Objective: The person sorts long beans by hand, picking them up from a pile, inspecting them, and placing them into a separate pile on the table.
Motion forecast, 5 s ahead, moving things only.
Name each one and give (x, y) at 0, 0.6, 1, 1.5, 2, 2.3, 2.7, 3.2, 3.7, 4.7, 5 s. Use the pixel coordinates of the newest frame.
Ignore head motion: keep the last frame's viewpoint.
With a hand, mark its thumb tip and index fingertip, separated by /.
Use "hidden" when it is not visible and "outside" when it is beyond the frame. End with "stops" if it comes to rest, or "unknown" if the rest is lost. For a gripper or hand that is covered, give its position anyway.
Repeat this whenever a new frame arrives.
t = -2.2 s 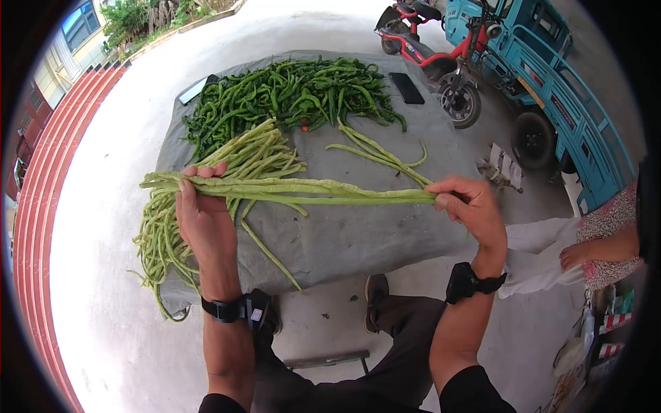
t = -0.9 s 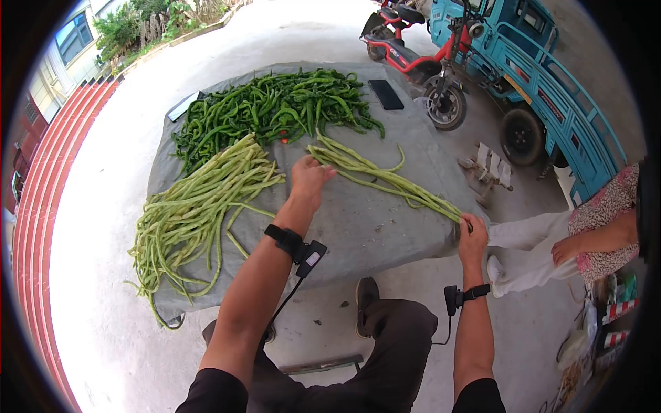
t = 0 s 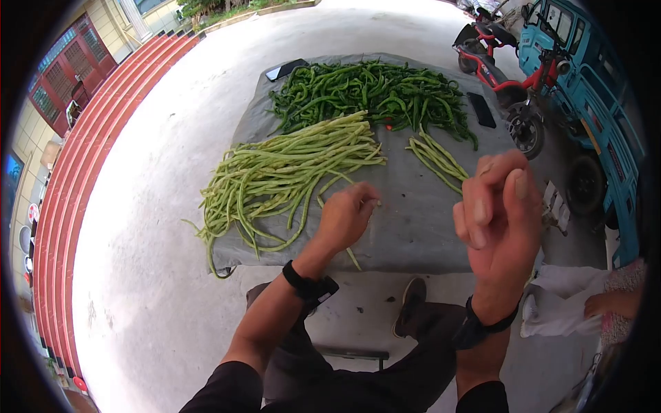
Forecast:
handful of long green beans: (321, 198) (321, 198) (321, 198) (343, 235) (312, 188) (302, 169) (316, 169) (370, 163) (383, 185) (421, 221) (422, 222)
left hand: (371, 204)/(371, 198) (331, 194)/(334, 191) (332, 218)/(339, 213) (339, 235)/(345, 233) (342, 207)/(334, 197) (300, 176)/(301, 165) (270, 163)/(271, 155) (285, 162)/(282, 159) (296, 162)/(300, 174) (317, 180)/(312, 173) (321, 186)/(318, 176)
right hand: (524, 168)/(486, 175) (511, 276)/(484, 281) (416, 189)/(419, 185) (380, 190)/(382, 192) (385, 210)/(385, 197) (357, 225)/(354, 206) (365, 210)/(360, 203) (446, 178)/(423, 165) (477, 168)/(464, 176) (478, 171)/(467, 186) (476, 171)/(466, 187)

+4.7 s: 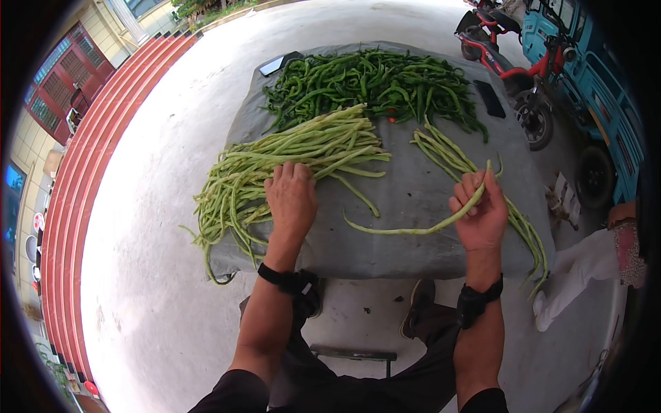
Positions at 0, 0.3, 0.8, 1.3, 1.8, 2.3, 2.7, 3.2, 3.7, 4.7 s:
handful of long green beans: (429, 229) (429, 231) (424, 235) (382, 261) (401, 239) (400, 228) (397, 218) (401, 216) (425, 203) (438, 218)
left hand: (313, 182)/(307, 175) (318, 189)/(314, 178) (318, 173)/(324, 175) (353, 191)/(366, 182) (388, 219)/(393, 221) (388, 205)/(391, 214) (387, 208)/(386, 217) (402, 235)/(400, 208) (393, 228)/(384, 215) (295, 172)/(298, 160)
right hand: (492, 170)/(480, 188) (490, 171)/(479, 188) (482, 173)/(471, 190) (415, 189)/(398, 194) (442, 180)/(428, 180) (421, 193)/(409, 192) (413, 195)/(403, 188) (441, 181)/(431, 179) (513, 173)/(504, 168) (492, 174)/(482, 173)

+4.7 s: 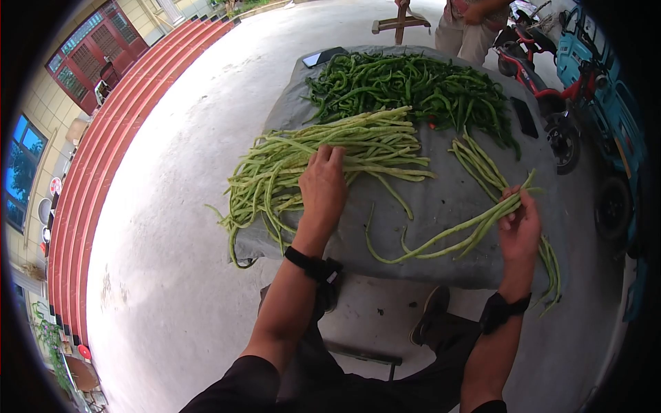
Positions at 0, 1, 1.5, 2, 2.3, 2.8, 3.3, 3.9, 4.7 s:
handful of long green beans: (470, 227) (449, 228) (455, 222) (464, 216) (462, 220) (458, 217) (454, 216) (450, 217) (420, 190)
left hand: (337, 165)/(342, 153) (422, 212)/(423, 204) (430, 225)/(435, 216) (428, 222)/(430, 210) (440, 217)/(442, 202) (455, 229)/(461, 226) (460, 224)/(456, 224) (454, 226)/(448, 231) (423, 183)/(435, 192)
right hand: (524, 191)/(516, 189) (482, 193)/(473, 183) (486, 191)/(480, 186) (511, 186)/(507, 189) (506, 187)/(498, 188) (475, 196)/(467, 198) (463, 199)/(461, 192) (457, 205)/(456, 198) (427, 224)/(419, 202)

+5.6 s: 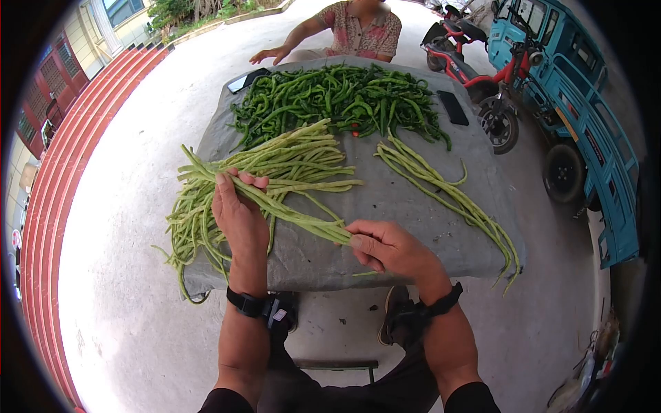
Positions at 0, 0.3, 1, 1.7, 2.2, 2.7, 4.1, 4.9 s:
handful of long green beans: (284, 212) (288, 211) (284, 212) (305, 208) (313, 210) (320, 214) (455, 209) (457, 192)
left hand: (218, 177)/(237, 171) (217, 180)/(235, 176) (237, 178)/(256, 175) (277, 182)/(299, 183) (266, 179)/(287, 168) (256, 179)/(274, 178) (400, 161)/(408, 171) (406, 149)/(394, 146)
right hand: (353, 242)/(343, 245) (382, 234)/(372, 234) (416, 199)/(420, 189) (313, 236)/(312, 221) (334, 233)/(346, 231) (350, 237)/(356, 241) (485, 240)/(480, 230) (477, 204)/(478, 196)

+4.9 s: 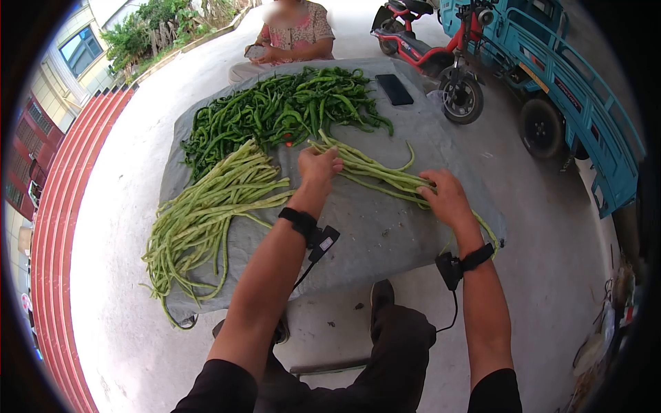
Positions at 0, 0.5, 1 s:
handful of long green beans: (393, 181) (392, 184) (371, 193)
left hand: (335, 148)/(326, 147) (319, 158)/(298, 141) (319, 237)/(319, 232)
right hand: (423, 187)/(424, 178) (435, 214)/(437, 186) (433, 215)/(437, 189)

